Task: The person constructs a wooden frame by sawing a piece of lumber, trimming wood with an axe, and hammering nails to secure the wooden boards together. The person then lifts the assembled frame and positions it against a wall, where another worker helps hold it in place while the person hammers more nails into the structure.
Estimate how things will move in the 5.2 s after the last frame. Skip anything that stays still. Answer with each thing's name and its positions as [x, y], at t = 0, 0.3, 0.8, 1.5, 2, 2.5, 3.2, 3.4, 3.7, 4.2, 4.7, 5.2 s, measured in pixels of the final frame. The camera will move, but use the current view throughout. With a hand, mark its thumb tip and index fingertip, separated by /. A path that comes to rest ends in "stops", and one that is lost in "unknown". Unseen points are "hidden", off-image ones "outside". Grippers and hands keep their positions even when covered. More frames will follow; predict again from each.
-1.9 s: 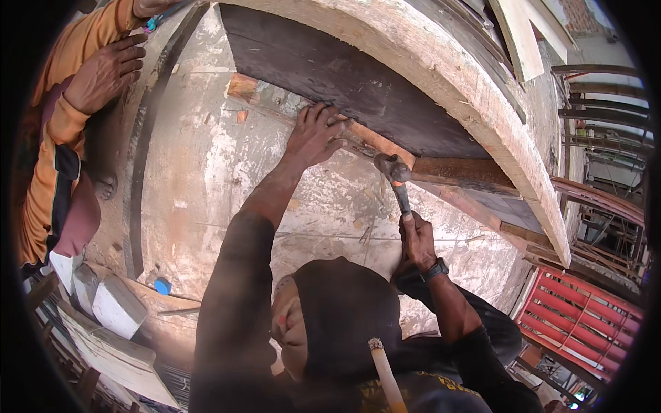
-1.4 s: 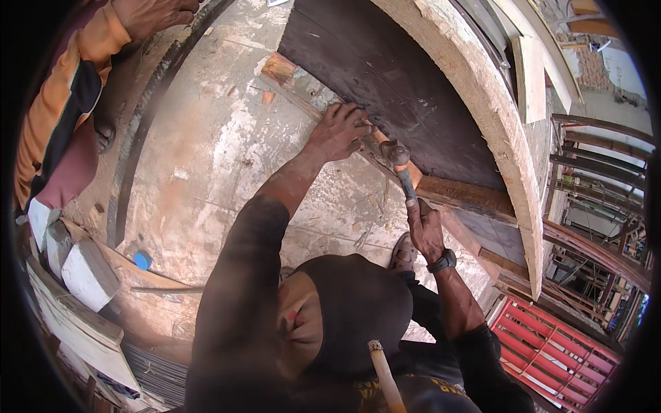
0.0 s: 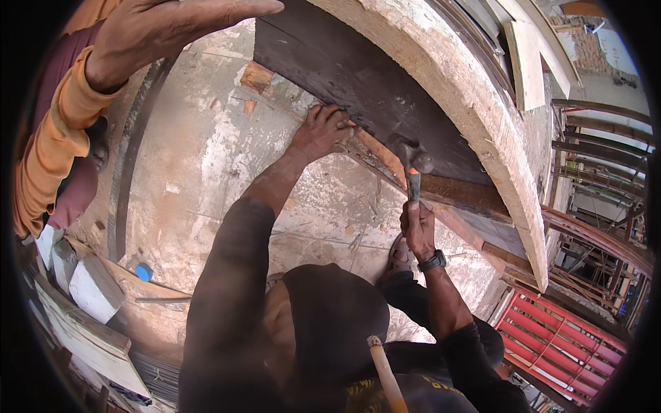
ball-peen hammer with orange and black handle: [413, 178] [405, 180] [406, 179] [403, 179] [391, 172] [391, 173] [432, 202] [384, 164] [431, 194] [432, 200] [401, 179] [348, 207]
left hand: [344, 158]/[356, 138] [344, 145]/[356, 123] [290, 111]/[275, 58] [288, 109]/[265, 46] [284, 100]/[260, 39] [285, 101]/[262, 44] [283, 100]/[261, 44] [286, 96]/[265, 39] [281, 100]/[260, 43] [282, 102]/[262, 44] [281, 102]/[261, 45] [294, 116]/[275, 74]
right hand: [412, 200]/[407, 219] [406, 196]/[402, 216] [407, 195]/[405, 215] [404, 201]/[398, 221] [393, 194]/[390, 217] [396, 196]/[392, 219] [400, 209]/[397, 212] [389, 186]/[390, 205] [413, 204]/[403, 210] [406, 207]/[396, 213] [394, 204]/[385, 215] [360, 227]/[373, 218]

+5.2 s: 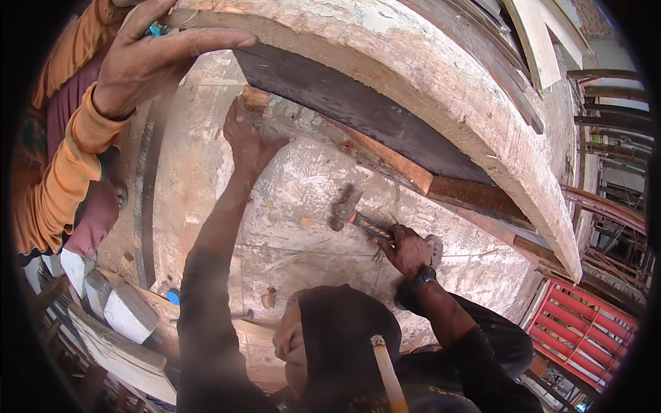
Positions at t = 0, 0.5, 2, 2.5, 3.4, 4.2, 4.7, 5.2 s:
left hand: [294, 139]/[267, 101] [344, 147]/[334, 145] [317, 158]/[314, 134] [336, 167]/[337, 132] [329, 180]/[327, 139] [274, 182]/[215, 169] [275, 171]/[234, 133] [173, 84]/[246, 0]
right hand: [378, 240]/[390, 229] [390, 176]/[393, 160] [357, 166]/[358, 151] [355, 151]/[358, 148] [364, 194]/[370, 186] [582, 82]/[563, 81] [336, 27]/[333, 12] [330, 15]/[337, 6]

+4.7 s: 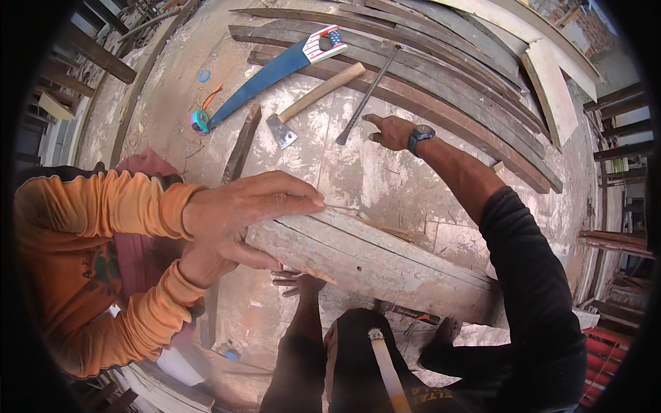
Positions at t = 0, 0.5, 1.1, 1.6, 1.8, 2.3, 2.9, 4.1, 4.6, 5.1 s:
hooked steel crowbar: [369, 94] [368, 77] [569, 328] [409, 328] [394, 326] [350, 341] [407, 321] [386, 321] [337, 361] [317, 352]
left hand: [324, 274]/[286, 238] [269, 285]/[313, 227] [326, 241]/[292, 187] [336, 262]/[275, 250] [336, 262]/[276, 250] unknown
right hand: [369, 135]/[365, 115] [363, 122]/[368, 109] outside/[549, 400] [446, 355]/[445, 334] [437, 349]/[437, 329] [403, 325]/[410, 323] [455, 340]/[454, 320] [428, 323]/[437, 321] [401, 305]/[410, 305] [385, 295]/[396, 295]

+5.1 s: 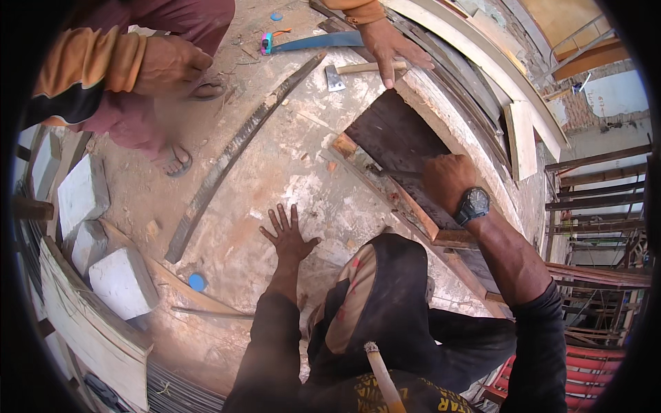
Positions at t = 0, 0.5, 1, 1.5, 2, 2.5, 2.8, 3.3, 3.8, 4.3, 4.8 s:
hooked steel crowbar: [411, 176] [414, 200] [416, 203] [400, 223] [456, 292] [441, 295] [457, 315] [534, 362] [580, 175] [436, 82] hidden
arched wooden frame with plywood panel: [439, 150] [439, 150] [439, 150] [439, 150] [439, 150] [439, 150] [439, 150] [439, 150] [439, 150] [474, 136] [516, 143]
right hand: [431, 176]/[435, 182] [443, 227]/[449, 227] [438, 230]/[444, 229] [424, 257]/[429, 255] [478, 313]/[483, 312] [461, 315]/[459, 322] [474, 332]/[473, 339] [547, 382]/[545, 386] [606, 201]/[607, 220] [452, 96]/[454, 101] [426, 84]/[420, 84]

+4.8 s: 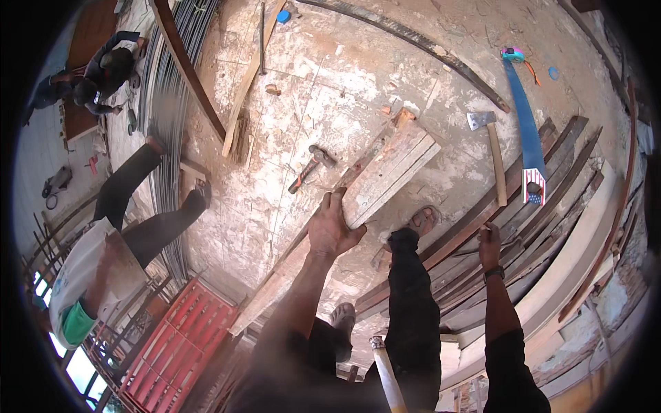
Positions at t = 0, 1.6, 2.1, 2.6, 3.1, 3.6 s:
arched wooden frame with plywood panel: [330, 227] [346, 241] [353, 231] [353, 210] [329, 177] [325, 170]
left hand: [363, 225]/[343, 187] [382, 218]/[376, 194] [384, 232]/[373, 197] [371, 227]/[350, 186] [323, 188]/[286, 151] [312, 167]/[264, 154]
right hand: [485, 228]/[488, 223] [349, 156]/[347, 158] [373, 102]/[372, 100] [427, 78]/[428, 76] [411, 108]/[406, 95] [403, 125]/[408, 109]

